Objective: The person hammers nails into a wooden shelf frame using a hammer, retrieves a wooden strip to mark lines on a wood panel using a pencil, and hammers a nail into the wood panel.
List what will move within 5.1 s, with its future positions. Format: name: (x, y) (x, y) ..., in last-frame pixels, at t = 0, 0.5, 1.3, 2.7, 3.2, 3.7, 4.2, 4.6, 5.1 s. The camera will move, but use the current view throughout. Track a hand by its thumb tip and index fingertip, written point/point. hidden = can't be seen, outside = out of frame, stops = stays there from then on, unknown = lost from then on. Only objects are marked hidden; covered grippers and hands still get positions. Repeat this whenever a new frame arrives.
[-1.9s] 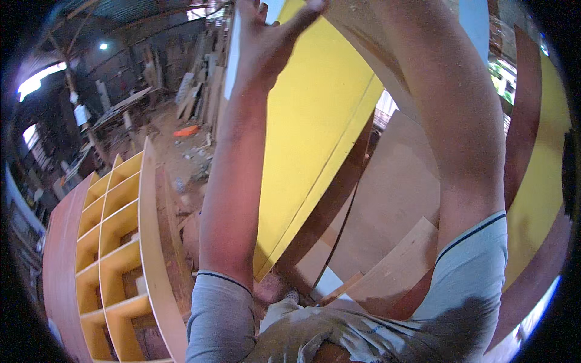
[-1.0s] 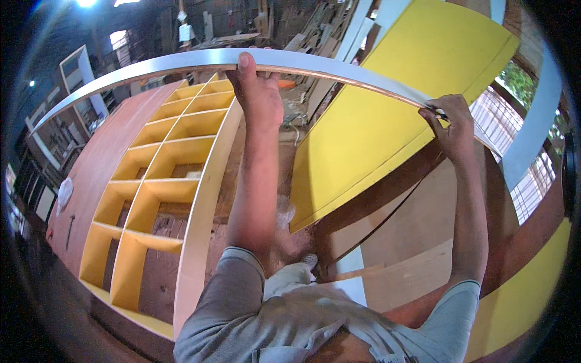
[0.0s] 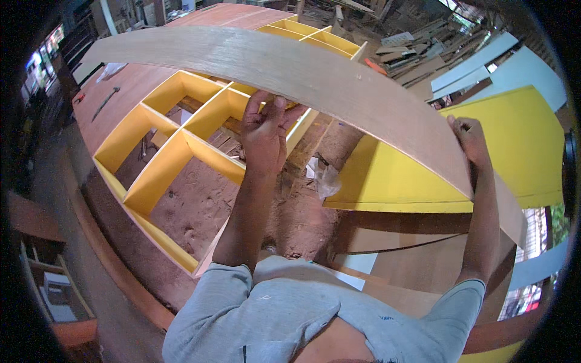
long plywood strip: (295, 74) (250, 105) (123, 175) (46, 116) (49, 108) (47, 88) (57, 61) (80, 40) (99, 50)
dark green pencil: (483, 157) (446, 143) (245, 182) (48, 134) (63, 140) (75, 112) (96, 88) (127, 69) hidden
red and black tape measure: (79, 96) (79, 96) (79, 96) (79, 96) (79, 96) (79, 96) (91, 85) (122, 63) (121, 62)
white plastic bag: (113, 70) (113, 70) (113, 70) (113, 70) (113, 70) (113, 70) (113, 70) (117, 52) (100, 52)
left hand: (278, 100)/(274, 86) (243, 147)/(248, 142) (112, 194)/(116, 189) (45, 118)/(52, 110) (43, 106)/(50, 100) (41, 92)/(46, 88) (50, 74)/(51, 73) (63, 62)/(64, 62) (84, 56)/(84, 58)
right hand: (452, 116)/(461, 132) (435, 136)/(447, 149) (235, 177)/(253, 190) (49, 135)/(52, 134) (62, 139)/(63, 140) (73, 114)/(76, 108) (93, 90)/(95, 84) (124, 70)/(127, 63) (107, 112)/(109, 118)

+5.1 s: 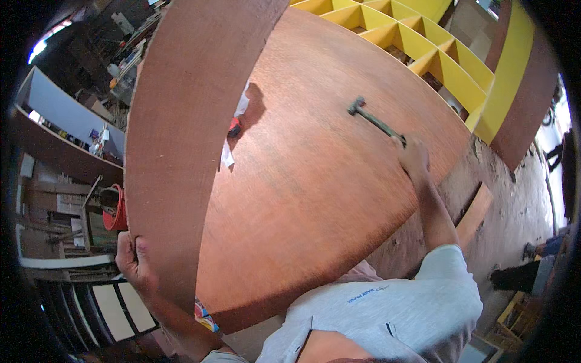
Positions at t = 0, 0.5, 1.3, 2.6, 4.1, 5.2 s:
long plywood strip: (177, 145) (287, 110) (321, 134) (284, 151) (308, 118) (307, 122)
dark green pencil: hidden hidden (379, 152) (363, 134) (364, 63) (363, 64)
hammer: (377, 122) (349, 97) (309, 66) stops
left hand: (138, 234)/(144, 239) (210, 174)/(209, 176) (250, 169)/(238, 174) (226, 219)/(213, 204) (186, 234)/(178, 236) (188, 235)/(178, 238)
right hand: (394, 137)/(401, 137) (351, 131)/(360, 122) (359, 156)/(370, 140) (339, 140)/(350, 124) (351, 66)/(356, 61) (350, 66)/(356, 63)

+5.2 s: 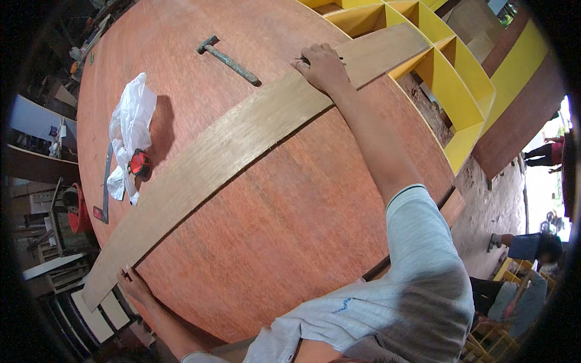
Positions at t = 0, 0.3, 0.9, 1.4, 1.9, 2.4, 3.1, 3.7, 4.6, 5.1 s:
long plywood strip: (227, 145) (229, 144) (170, 199) (144, 222) (125, 245) (113, 264) (115, 264) (111, 256) (124, 255) (125, 253)
dark green pencil: (313, 59) (313, 59) (315, 64) (317, 67) (204, 141) (137, 277) (136, 291) (133, 296) (122, 297) (133, 294)
left hand: (127, 267)/(120, 269) (127, 267)/(119, 268) (133, 265)/(127, 267) (115, 272)/(120, 270) (119, 267)/(124, 266) (122, 266)/(128, 259) (124, 284)/(131, 276) (116, 272)/(123, 265) (128, 277)/(134, 271) (129, 276)/(138, 272)
right hand: (293, 63)/(304, 56) (297, 63)/(305, 55) (295, 77)/(309, 64) (298, 69)/(317, 58) (192, 146)/(198, 139) (124, 277)/(136, 269) (131, 287)/(133, 282) (129, 293)/(130, 286) (119, 295)/(120, 284) (128, 286)/(130, 281)

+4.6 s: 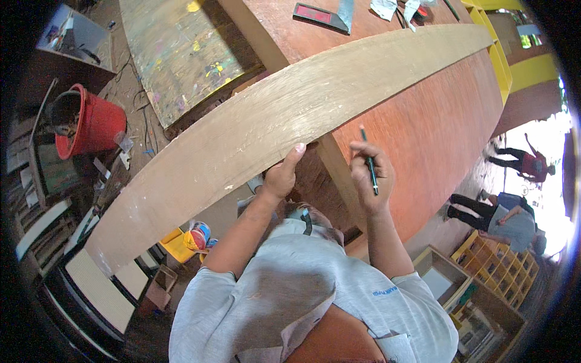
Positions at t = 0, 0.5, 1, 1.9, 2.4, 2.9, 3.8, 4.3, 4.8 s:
long plywood strip: (295, 104) (287, 107) (288, 100) (285, 94) (286, 93) (288, 96) (296, 91) (332, 69) (359, 30)
dark green pencil: (369, 162) (356, 162) (354, 161) (362, 157) (362, 158) (359, 155) (360, 153) (373, 179) (460, 235)
left hand: (299, 147)/(303, 137) (294, 146)/(300, 141) (289, 147)/(300, 141) (275, 141)/(291, 140) (276, 137)/(294, 139) (278, 140)/(297, 139) (289, 136)/(307, 126) (281, 125)/(290, 113) (255, 98)/(261, 93)
right hand: (365, 157)/(359, 135) (345, 147)/(341, 140) (345, 147)/(340, 140) (353, 140)/(349, 130) (354, 142)/(350, 131) (351, 139)/(347, 132) (353, 138)/(350, 129) (373, 170)/(368, 156) (466, 226)/(459, 217)

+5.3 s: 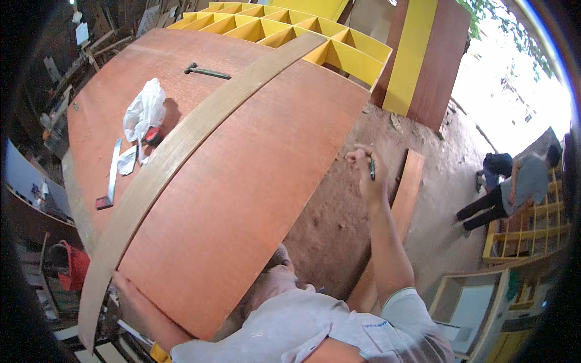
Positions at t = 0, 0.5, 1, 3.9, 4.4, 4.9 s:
long plywood strip: (177, 150) (201, 137) (222, 108) (236, 96) (235, 96) (220, 124)
dark green pencil: (371, 166) (333, 55) hidden (255, 57) stops
left hand: (110, 266)/(117, 267) (109, 277)/(108, 287) (112, 283)/(110, 290) unknown
right hand: (360, 148)/(356, 145) (324, 51)/(330, 56) (301, 54)/(312, 61) (250, 74)/(252, 65) stops

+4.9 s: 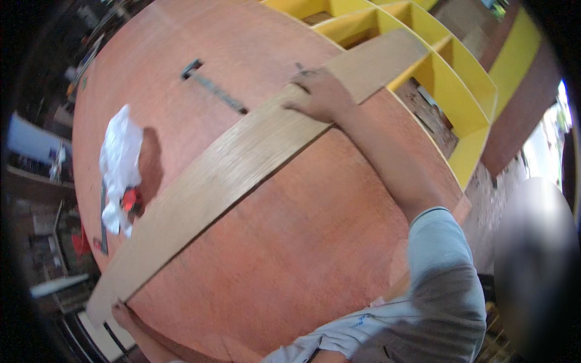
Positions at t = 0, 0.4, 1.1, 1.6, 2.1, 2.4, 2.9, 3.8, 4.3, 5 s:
long plywood strip: (236, 163) (207, 184) (166, 215) (161, 222) (165, 222) (167, 215) (208, 175) (206, 150) (167, 187) (164, 198)
dark green pencil: (300, 69) (315, 61) (183, 213) (142, 284) (157, 280) (206, 231) (370, 86) (342, 162) (353, 165) (353, 165)
hammer: (213, 88) (213, 88) (213, 88) (213, 88) (213, 88) (213, 88) (213, 88) (213, 88) (213, 88) (205, 69)
left hand: (122, 293)/(121, 299) (178, 225)/(160, 196) (187, 188)/(182, 178) (188, 184)/(188, 167) (200, 188)/(186, 166) (200, 201)/(176, 171) (186, 212)/(160, 187) (193, 203)/(157, 182) (177, 185)/(159, 172) (142, 189)/(132, 189)
right hand: (291, 105)/(299, 79) (295, 98)/(303, 74) (202, 286)/(192, 274) (130, 302)/(125, 297) (150, 292)/(139, 289) (189, 253)/(189, 245) (362, 97)/(363, 106) (355, 179)/(360, 169) (258, 105)/(261, 93) (241, 71)/(254, 70)

